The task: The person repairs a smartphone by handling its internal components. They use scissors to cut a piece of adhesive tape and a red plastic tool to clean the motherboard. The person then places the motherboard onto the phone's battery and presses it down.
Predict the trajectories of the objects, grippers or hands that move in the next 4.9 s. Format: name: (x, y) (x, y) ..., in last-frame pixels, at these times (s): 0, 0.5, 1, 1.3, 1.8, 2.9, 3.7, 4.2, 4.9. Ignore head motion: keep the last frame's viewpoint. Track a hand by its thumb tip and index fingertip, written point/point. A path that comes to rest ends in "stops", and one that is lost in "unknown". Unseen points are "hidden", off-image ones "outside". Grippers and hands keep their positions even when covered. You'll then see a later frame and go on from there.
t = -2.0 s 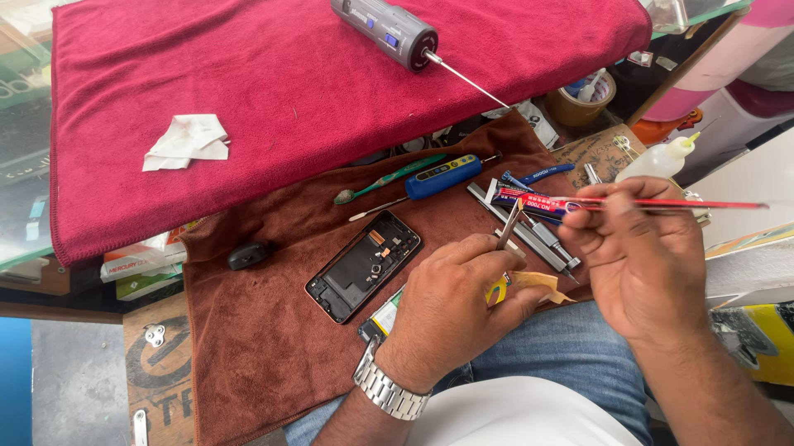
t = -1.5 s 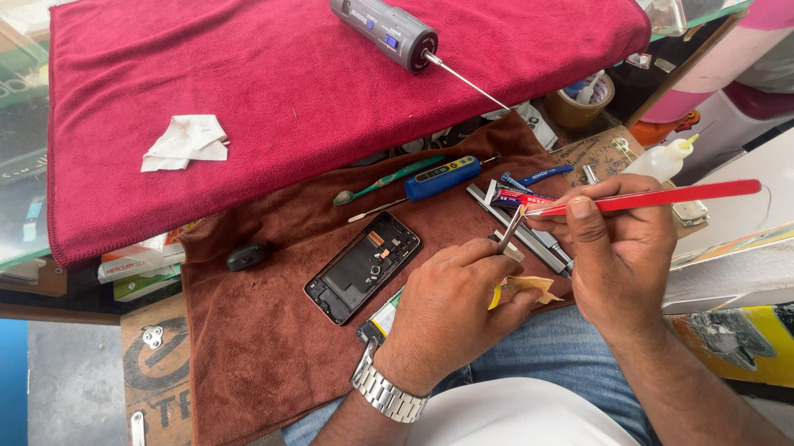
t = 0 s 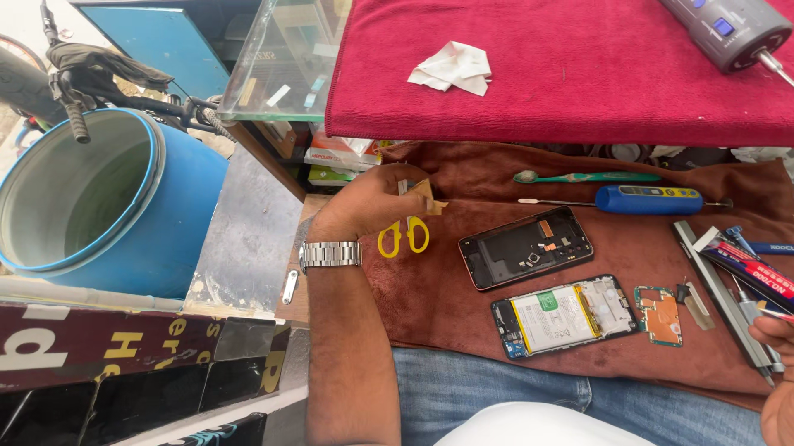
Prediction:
red tweezers: (782, 316) (769, 317) outside outside outside outside outside outside outside
green and copper motherboard: (660, 316) (660, 316) (660, 316) (660, 316) (660, 316) (660, 316) (690, 348) (767, 371) outside
left hand: (430, 197)/(428, 181) (372, 156)/(376, 148) (420, 140)/(432, 143) (528, 172)/(526, 196) (612, 226)/(615, 221) outside (706, 370)/(737, 334) outside outside
right hand: outside/(776, 331) outside/(762, 334) outside outside outside outside outside outside outside

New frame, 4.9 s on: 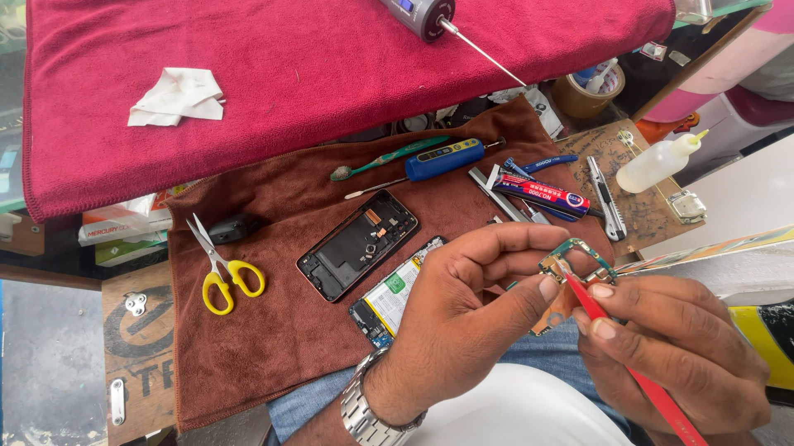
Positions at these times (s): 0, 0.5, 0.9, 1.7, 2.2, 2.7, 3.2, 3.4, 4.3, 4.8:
red tweezers: (627, 359) (631, 363) (636, 365) (636, 364) (618, 361) (722, 324) (694, 307) (691, 301) (682, 301) (670, 308)
green and copper motherboard: (568, 282) (572, 285) (575, 286) (573, 285) (563, 282) (560, 281) (551, 277) (549, 276) (545, 280) (528, 269)
left hand: (550, 282)/(565, 236) (553, 282)/(571, 240) (555, 287)/(573, 240) (547, 276)/(571, 244) (537, 269)/(561, 246) (543, 271)/(559, 237) (549, 277)/(551, 241) (548, 273)/(548, 245) (550, 278)/(550, 252) (535, 258)/(540, 233)
right hand: (575, 318)/(601, 319) (571, 321)/(598, 323) (582, 323)/(605, 323) (581, 317)/(603, 322) (571, 317)/(588, 318) (669, 303)/(700, 287) (644, 298)/(657, 282) (639, 293)/(655, 283) (628, 291)/(631, 281) (620, 290)/(629, 290)

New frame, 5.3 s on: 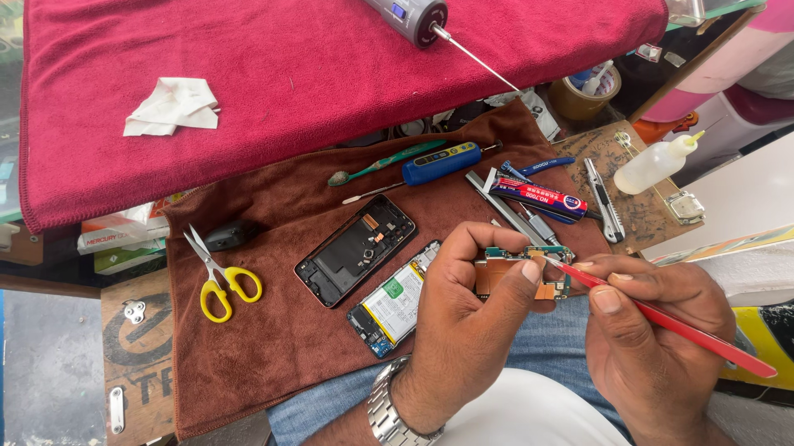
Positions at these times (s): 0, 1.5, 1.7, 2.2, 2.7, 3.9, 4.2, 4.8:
red tweezers: (660, 317) (655, 320) (654, 319) (653, 321) (654, 320) (682, 318) (679, 318) (669, 320)
left hand: (528, 266)/(526, 247) (516, 257)/(523, 258) (514, 256)/(524, 259) (505, 256)/(525, 257) (519, 255)/(529, 259) (545, 271)/(547, 270) (552, 276)/(551, 273) (545, 272)/(543, 272)
right hand: (610, 294)/(619, 286) (606, 297)/(613, 289) (606, 297)/(614, 288) (603, 298)/(612, 290) (601, 297)/(613, 288) (581, 272)/(573, 253) (583, 273)/(575, 256) (583, 274)/(560, 262)

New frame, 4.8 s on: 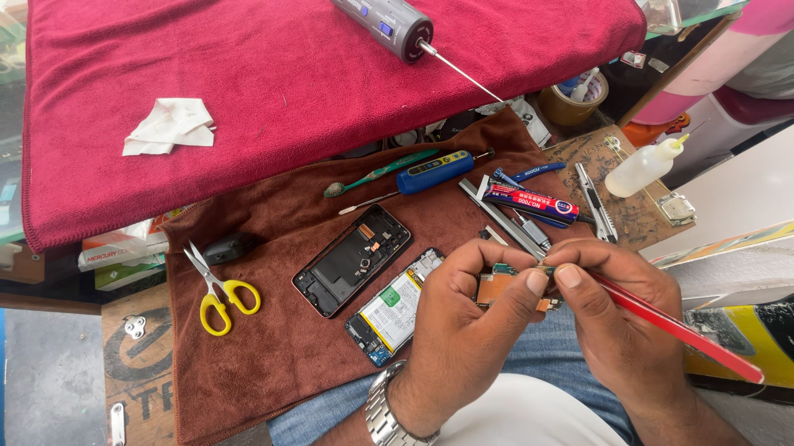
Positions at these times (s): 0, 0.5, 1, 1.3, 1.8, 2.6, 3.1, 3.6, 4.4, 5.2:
yellow-handled scissors: (217, 289) (217, 289) (217, 289) (217, 289) (217, 289) (217, 289) (217, 289) (183, 312) (501, 323) (504, 327)
red tweezers: (658, 318) (493, 265) (466, 266) stops
green and copper motherboard: (512, 286) (447, 230) (485, 250) (485, 257) (494, 267) (408, 210) (416, 168) (325, 168) (399, 263) (410, 261)
left hand: (535, 274)/(534, 274) (431, 208)/(447, 212) (482, 245)/(488, 230) (496, 252)/(496, 235) (494, 250)/(499, 251) (409, 207)/(407, 195) (429, 201)/(426, 168) (339, 194)/(339, 174) (431, 274)/(402, 225) (448, 277)/(414, 233)
right hand: (574, 275)/(551, 264) (496, 282)/(501, 261) (527, 234)/(506, 228) (516, 240)/(508, 237) (524, 254)/(506, 242) (494, 244)/(489, 241) (294, 290)/(260, 270) (228, 320)/(225, 281) (505, 362)/(515, 286) (515, 360)/(524, 289)

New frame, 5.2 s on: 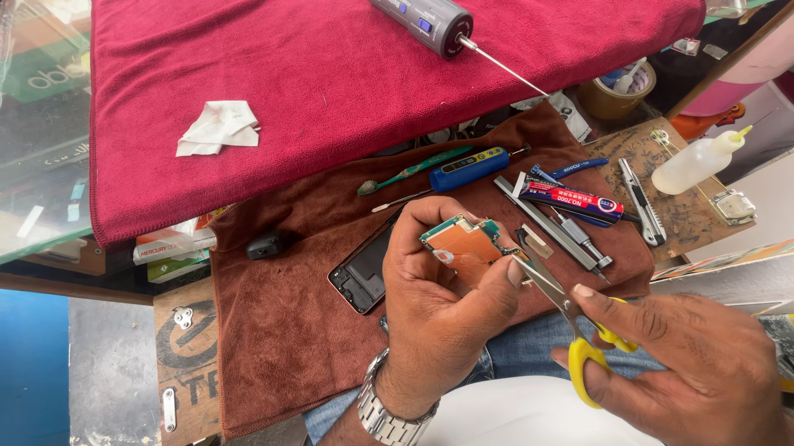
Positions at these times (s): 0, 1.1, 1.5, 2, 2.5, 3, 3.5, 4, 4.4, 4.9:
yellow-handled scissors: (576, 320) (581, 318) (582, 317) (601, 291) (555, 226) (535, 233) stops
green and copper motherboard: (471, 251) (478, 252) (479, 252) (472, 245) (414, 222) (507, 253) (516, 260) (519, 264) (524, 268) (593, 274)
left hand: (513, 267)/(475, 223) (517, 265)/(483, 222) (516, 262)/(483, 220) (505, 256)/(473, 218) (453, 220)/(422, 190) (504, 234)/(515, 215) (524, 250)/(529, 227) (528, 251)/(531, 231) (527, 250)/(534, 232) (471, 228)/(457, 218)
right hand: (577, 357)/(588, 283) (586, 361)/(596, 285) (587, 358)/(594, 283) (591, 319)/(599, 257) (561, 243)/(572, 213) (565, 248)/(539, 239) (572, 249)/(540, 256) (559, 250)/(548, 252) (581, 243)/(548, 255) (591, 273)/(591, 249)

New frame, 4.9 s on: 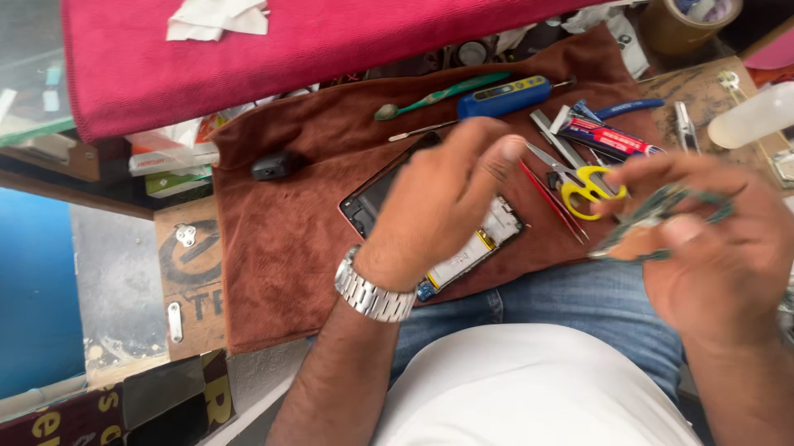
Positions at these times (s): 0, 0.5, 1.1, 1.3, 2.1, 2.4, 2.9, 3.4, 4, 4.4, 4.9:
green and copper motherboard: (658, 225) (586, 201) (648, 175) (738, 159) (681, 197) (656, 194) (634, 203) (631, 204) (627, 206) (629, 199) (626, 208)
phone body with battery: (464, 251) (475, 236) (512, 221) (557, 221) (622, 270) (609, 270) (599, 259) (593, 260) (599, 262) (607, 259) (612, 265)
left hand: (512, 160)/(494, 148) (479, 267)/(469, 194) (539, 208)/(531, 160) (563, 195)/(557, 133) (634, 280)/(640, 176) (633, 276)/(633, 167) (625, 268)/(631, 153) (618, 264)/(624, 147) (624, 268)/(634, 151) (626, 263)/(629, 146) (635, 268)/(648, 156)
right hand: (656, 224)/(662, 196) (615, 214)/(621, 177) (703, 191)/(711, 183) outside (767, 237)/(764, 220) (731, 237)/(732, 217) (707, 231)/(709, 206) (702, 227)/(693, 204) (699, 233)/(701, 206) (694, 234)/(693, 207) (699, 228)/(685, 214)

